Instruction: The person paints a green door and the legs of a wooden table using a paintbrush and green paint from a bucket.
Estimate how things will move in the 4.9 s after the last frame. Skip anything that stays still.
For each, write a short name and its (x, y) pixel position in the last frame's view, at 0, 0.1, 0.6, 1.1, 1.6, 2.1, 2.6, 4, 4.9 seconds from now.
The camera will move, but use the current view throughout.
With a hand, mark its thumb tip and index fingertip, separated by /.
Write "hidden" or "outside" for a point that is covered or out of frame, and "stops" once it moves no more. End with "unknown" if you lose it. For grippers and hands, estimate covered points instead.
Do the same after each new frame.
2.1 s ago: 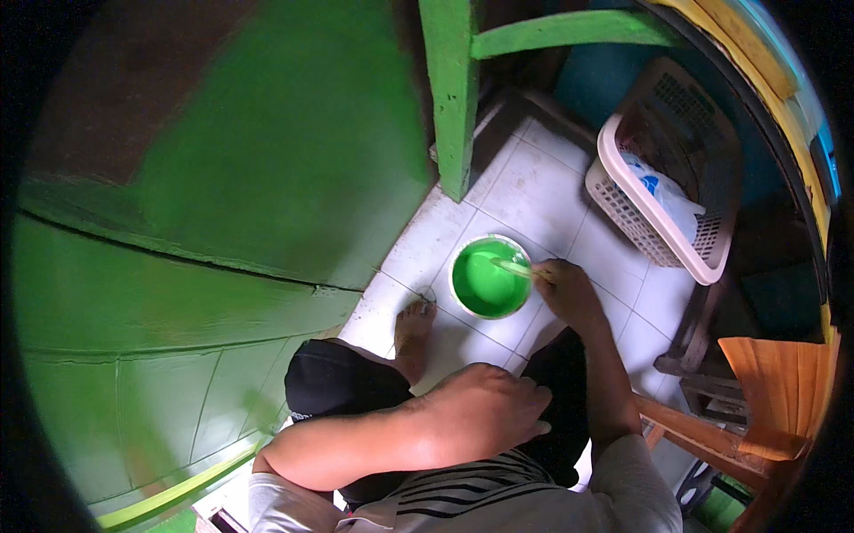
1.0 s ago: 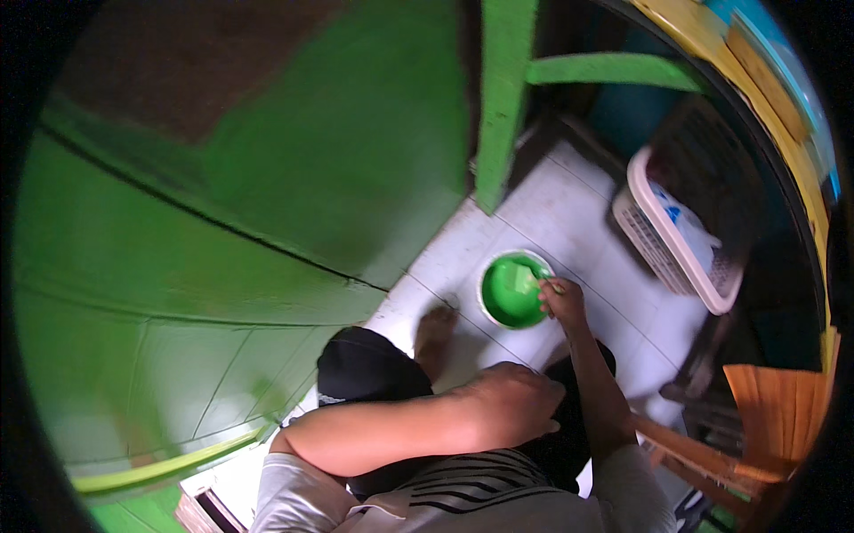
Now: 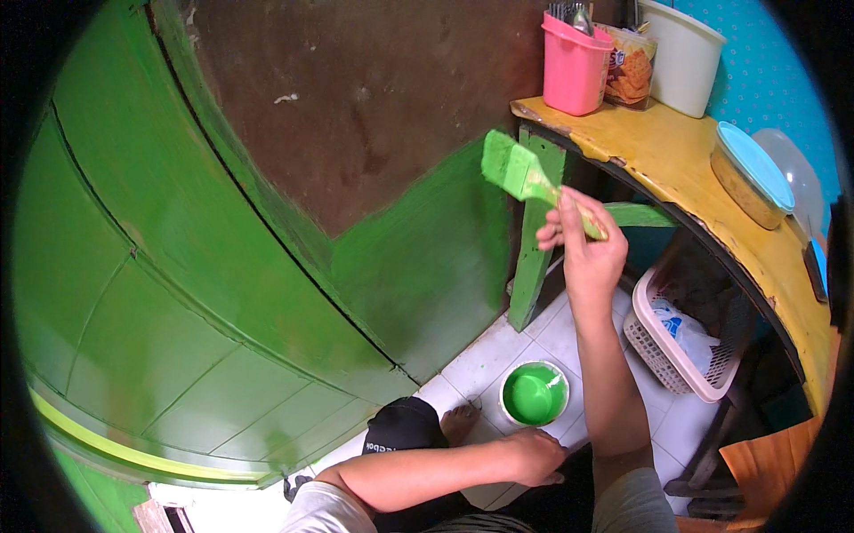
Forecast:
paintbrush with green bristles: (538, 184) (555, 161) (445, 187) (524, 146) (483, 167) (496, 161) (394, 237) (366, 285) (388, 291)
left hand: (555, 477)/(548, 457) (555, 477)/(548, 456) (554, 477)/(547, 456) (559, 480)/(552, 458) (559, 480)/(553, 457) (562, 482)/(557, 464) (562, 487)/(555, 468) (557, 492)/(563, 466) (562, 488)/(556, 468)
right hand: (563, 203)/(560, 192) (571, 178)/(569, 169) (452, 212)/(460, 189) (545, 158)/(538, 150) (486, 184)/(491, 168) (495, 183)/(502, 168) (427, 260)/(420, 229) (383, 318)/(385, 284) (417, 316)/(416, 287)

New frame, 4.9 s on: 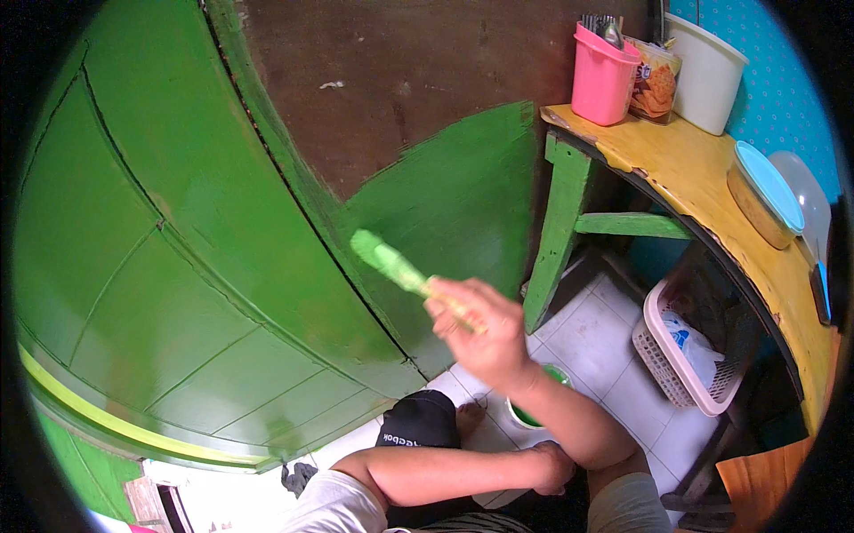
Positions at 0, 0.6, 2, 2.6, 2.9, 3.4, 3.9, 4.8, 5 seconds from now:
paintbrush with green bristles: (415, 281) (433, 287) (541, 393) (534, 384) (536, 384) (569, 401) (569, 384) (506, 97) (395, 158)
left hand: (562, 490)/(557, 471) (551, 494)/(542, 477) (541, 510)/(527, 499) (552, 506)/(539, 486) (552, 499)/(543, 478) (544, 497)/(532, 479) (542, 506)/(532, 487) (557, 483)/(548, 461) (557, 481)/(551, 458)
right hand: (441, 307)/(443, 279) (448, 311)/(453, 285) (535, 398)/(538, 400) (531, 389)/(535, 390) (534, 388)/(537, 384) (581, 398)/(576, 403) (596, 388)/(586, 387) (515, 104)/(524, 94) (407, 182)/(424, 149)

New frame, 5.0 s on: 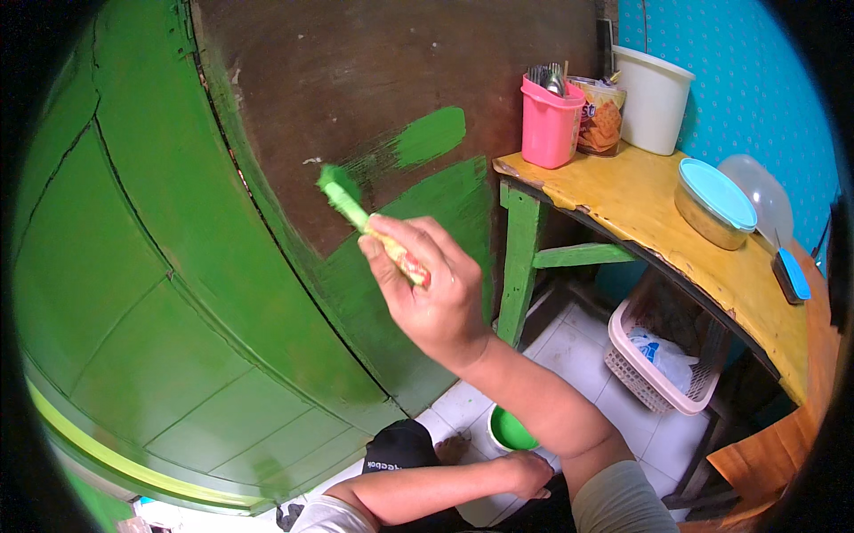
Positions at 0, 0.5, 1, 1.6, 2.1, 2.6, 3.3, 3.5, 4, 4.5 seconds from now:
paintbrush with green bristles: (367, 224) (496, 154) (367, 238) (396, 234) (519, 171) (400, 244) (518, 303) (560, 377) (529, 425) (535, 411)
white bucket of green paint: (516, 426) (516, 426) (516, 426) (516, 426) (516, 426) (516, 426) (516, 426) (516, 426) (519, 428) (537, 425)
left hand: (545, 496)/(536, 477) (546, 497)/(535, 478) (545, 493)/(536, 476) (540, 473)/(535, 458) (531, 476)/(512, 465) (441, 488)/(437, 475) (491, 431)/(483, 435) (499, 433)/(495, 435) (500, 441)/(488, 442) (512, 435)/(503, 434)
right hand: (377, 242)/(389, 216) (523, 152)/(517, 151) (381, 254)/(391, 227) (398, 255)/(406, 230) (526, 180)/(525, 174) (417, 260)/(420, 244) (536, 312)/(534, 300) (572, 375)/(569, 373) (531, 428)/(534, 425) (532, 418)/(538, 417)

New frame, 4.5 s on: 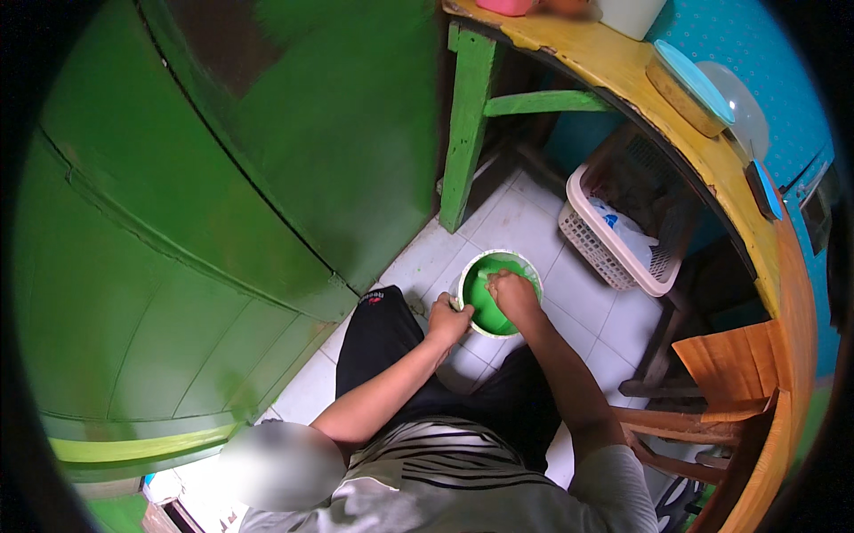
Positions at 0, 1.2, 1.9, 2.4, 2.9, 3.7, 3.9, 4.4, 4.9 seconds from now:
paintbrush with green bristles: (491, 280) (571, 199) outside hidden hidden outside hidden hidden hidden
left hand: (470, 306)/(459, 306) (392, 274)/(368, 286) (237, 215)/(223, 266) (193, 443)/(202, 448) (199, 504)/(206, 507) (190, 519)/(194, 515) (187, 517)/(192, 515) (182, 507)/(191, 506) (123, 481)/(132, 486)
right hand: (489, 287)/(495, 286) (658, 217)/(629, 215) outside unknown

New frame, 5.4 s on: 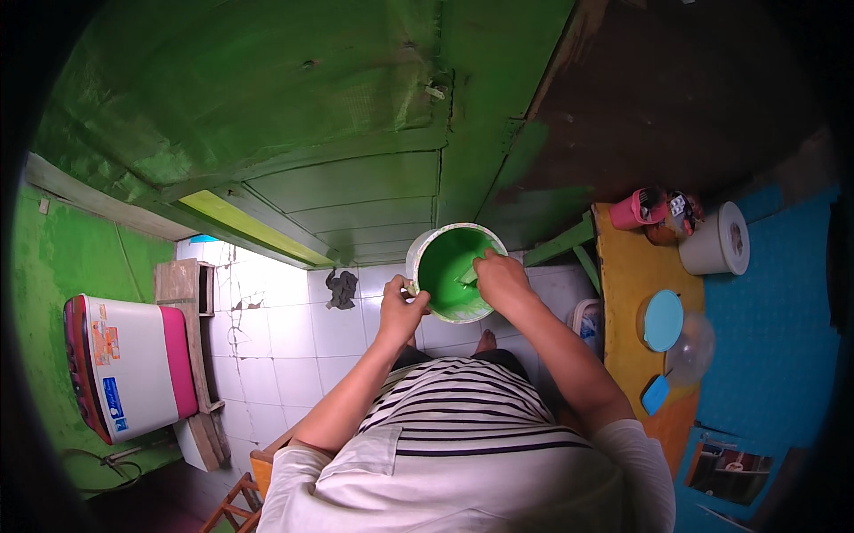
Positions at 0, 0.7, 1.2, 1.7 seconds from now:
paintbrush with green bristles: (475, 273) (498, 262) (522, 245) (523, 212)
white bucket of green paint: (456, 273) (479, 268) (467, 262) (430, 276)
left hand: (426, 294)/(415, 289) (444, 284)/(436, 283) (435, 279)/(426, 281) (401, 297)/(395, 296)
right hand: (484, 279)/(481, 271) (510, 281)/(514, 268) (533, 267)/(530, 258) (527, 222)/(527, 221)

